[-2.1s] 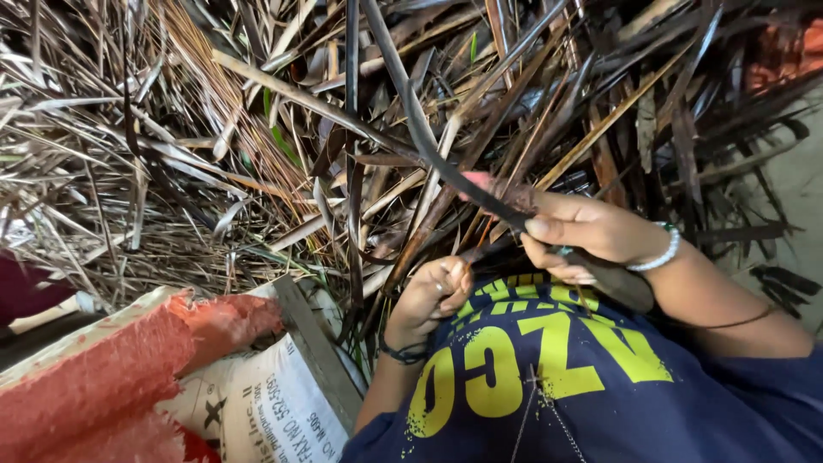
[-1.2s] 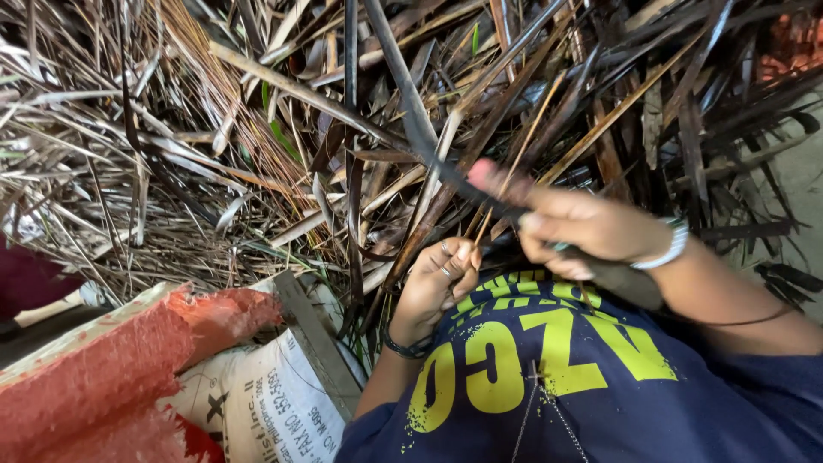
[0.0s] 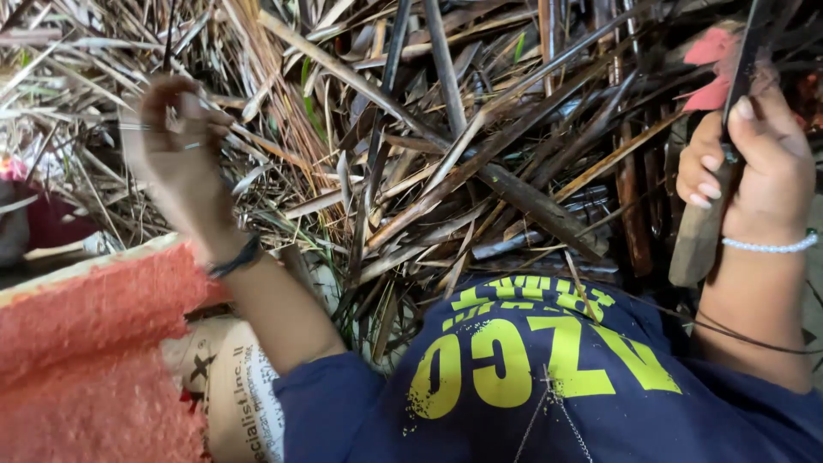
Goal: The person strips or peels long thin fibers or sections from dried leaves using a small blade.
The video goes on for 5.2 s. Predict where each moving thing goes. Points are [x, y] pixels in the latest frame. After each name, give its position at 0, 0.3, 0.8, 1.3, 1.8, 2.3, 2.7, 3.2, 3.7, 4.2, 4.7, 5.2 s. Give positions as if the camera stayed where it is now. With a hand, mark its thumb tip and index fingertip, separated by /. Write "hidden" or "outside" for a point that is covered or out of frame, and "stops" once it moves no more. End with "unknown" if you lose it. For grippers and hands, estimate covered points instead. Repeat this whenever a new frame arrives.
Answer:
curved sickle knife with wooden handle: [733, 122] [764, 122] [761, 110] [780, 116] [777, 81] [753, 70] [621, 124] [516, 153] [508, 176] [498, 183] [488, 177] [488, 184]
thin stripped leaf rib: [167, 58] [273, 88] hidden hidden hidden hidden hidden hidden hidden hidden hidden hidden
long brown dried palm leaf: [502, 139] [502, 139] [502, 139] [562, 103] outside outside outside [544, 18] [553, 48] [566, 74] [626, 71] [604, 56]
left hand: [205, 105]/[181, 89] [290, 157]/[295, 150] [410, 120]/[411, 103] [558, 92]/[534, 75] outside outside [450, 63]/[463, 46] [493, 163]/[506, 159] [494, 173]/[498, 188] [462, 187]/[476, 175] [474, 179]/[484, 181] [453, 189]/[461, 174]
right hand: [737, 105]/[740, 67] [768, 102]/[763, 79] [765, 97]/[783, 34] [787, 101]/[812, 36] [765, 105]/[752, 69] [742, 101]/[748, 30] [642, 152]/[605, 115] [539, 170]/[509, 132] [529, 193]/[498, 173] [515, 187]/[480, 167] [504, 189]/[478, 182] [502, 190]/[474, 173]

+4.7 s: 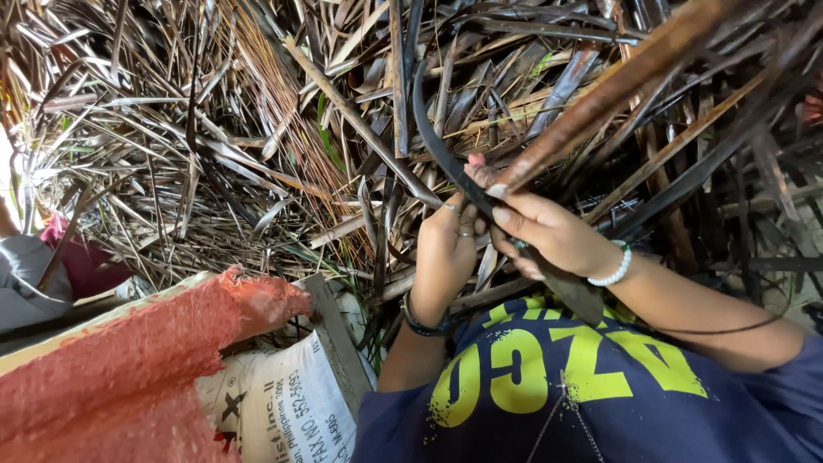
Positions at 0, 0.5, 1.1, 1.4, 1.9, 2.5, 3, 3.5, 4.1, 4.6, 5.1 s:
curved sickle knife with wooden handle: [484, 203] [483, 211] [495, 197] [495, 194] [549, 152] [576, 106] [601, 94] [677, 85] [770, 74] [620, 95] [614, 110]
long brown dried palm leaf: [598, 96] [574, 85] [527, 80] [532, 82] [577, 93] [548, 106] [576, 80] [522, 135] [362, 57] [170, 74] [638, 97]
left hand: [471, 207]/[480, 208] [452, 218]/[459, 202] [462, 223]/[470, 210] [461, 226]/[469, 211] [444, 244]/[460, 228] [368, 266]/[360, 203] [463, 231]/[472, 194] [311, 229]/[323, 227] [338, 134]/[345, 116] [220, 169]/[193, 153] [497, 226]/[494, 181]
right hand: [499, 213]/[475, 209] [496, 215]/[469, 201] [507, 203]/[490, 213] [510, 201]/[496, 216] [559, 161]/[561, 189] [584, 128]/[567, 131] [605, 103]/[586, 105] [243, 192]/[233, 205] [781, 62]/[746, 79] [620, 137]/[591, 111] [622, 146]/[614, 173]

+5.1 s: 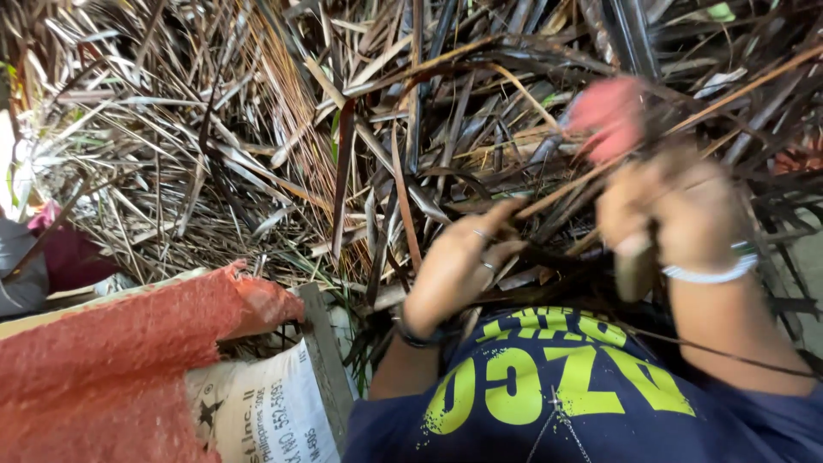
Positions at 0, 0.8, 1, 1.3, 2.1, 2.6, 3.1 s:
curved sickle knife with wooden handle: [643, 141] [510, 220] [514, 221] [559, 181] [698, 122] [511, 233] [577, 171]
long brown dried palm leaf: [656, 135] [637, 124] [638, 134] [618, 132] [580, 154] [583, 129] [545, 182]
left hand: [515, 245]/[516, 201] [495, 224]/[497, 220] [492, 224]/[497, 222] [479, 240]/[492, 228] [359, 286]/[370, 264] [446, 256]/[456, 246] [459, 278]/[471, 279]
right hand: [648, 175]/[639, 199] [531, 234]/[503, 217] [530, 231]/[502, 208] [569, 197]/[546, 212] [698, 128]/[693, 77] [527, 237]/[508, 206] [584, 186]/[561, 172]

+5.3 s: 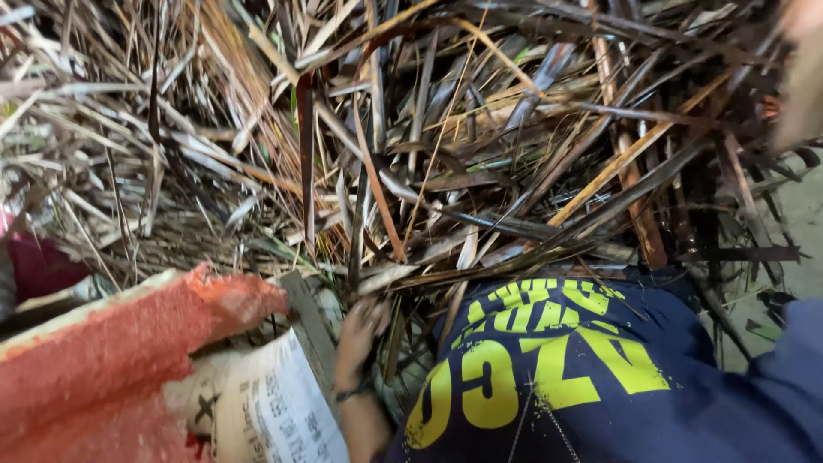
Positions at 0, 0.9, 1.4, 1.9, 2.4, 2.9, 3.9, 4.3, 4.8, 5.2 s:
curved sickle knife with wooden handle: hidden [512, 200] [561, 159] [499, 225] [652, 88] [614, 115] [583, 138] [536, 177] [500, 237] [533, 188]
long brown dried palm leaf: [440, 141] [558, 138] [555, 141] [547, 140] [542, 156] [565, 143] [550, 157] [556, 151] [542, 144] [546, 158]
left hand: [379, 305]/[377, 320] [460, 265]/[475, 266] [450, 270]/[453, 288] [459, 263]/[473, 279] [394, 290]/[404, 305] [442, 259]/[454, 258] [450, 259]/[461, 257] [459, 256]/[474, 267] [462, 268]/[475, 281] [449, 280]/[460, 297]
right hand: [801, 58]/[779, 79] [538, 212]/[520, 220] [569, 179]/[562, 199] [520, 240]/[519, 262] [656, 108]/[634, 107] [622, 134]/[619, 161] [599, 169]/[570, 100] [572, 194]/[553, 209] [528, 243]/[485, 219] [558, 203]/[526, 210]

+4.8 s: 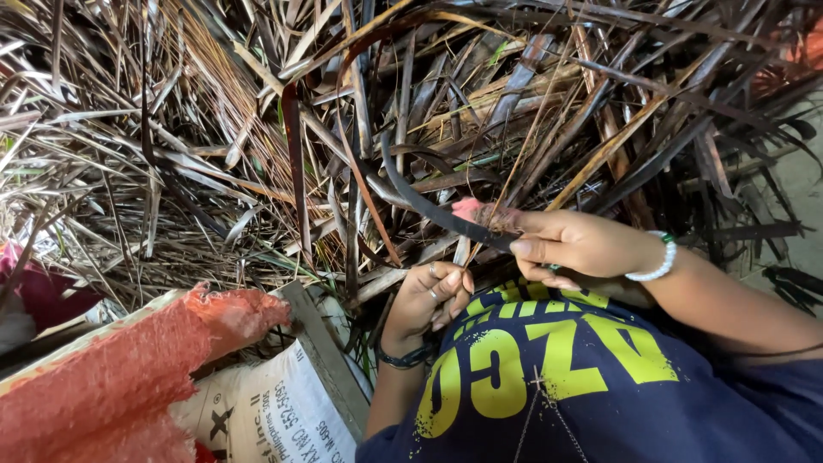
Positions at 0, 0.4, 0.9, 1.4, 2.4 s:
curved sickle knife with wooden handle: [491, 239] [520, 188] [500, 217] [512, 198] [611, 97]
long brown dried palm leaf: [527, 141] [533, 156] [530, 146] [533, 158] [527, 160]
left hand: [458, 272]/[472, 284] [445, 285]/[457, 301] [467, 264]/[484, 268] [452, 274]/[469, 287] [395, 301]/[411, 314]
right hand: [519, 243]/[475, 222] [545, 201]/[514, 210] [527, 227]/[512, 243] [540, 205]/[527, 225] [617, 120]/[574, 78]

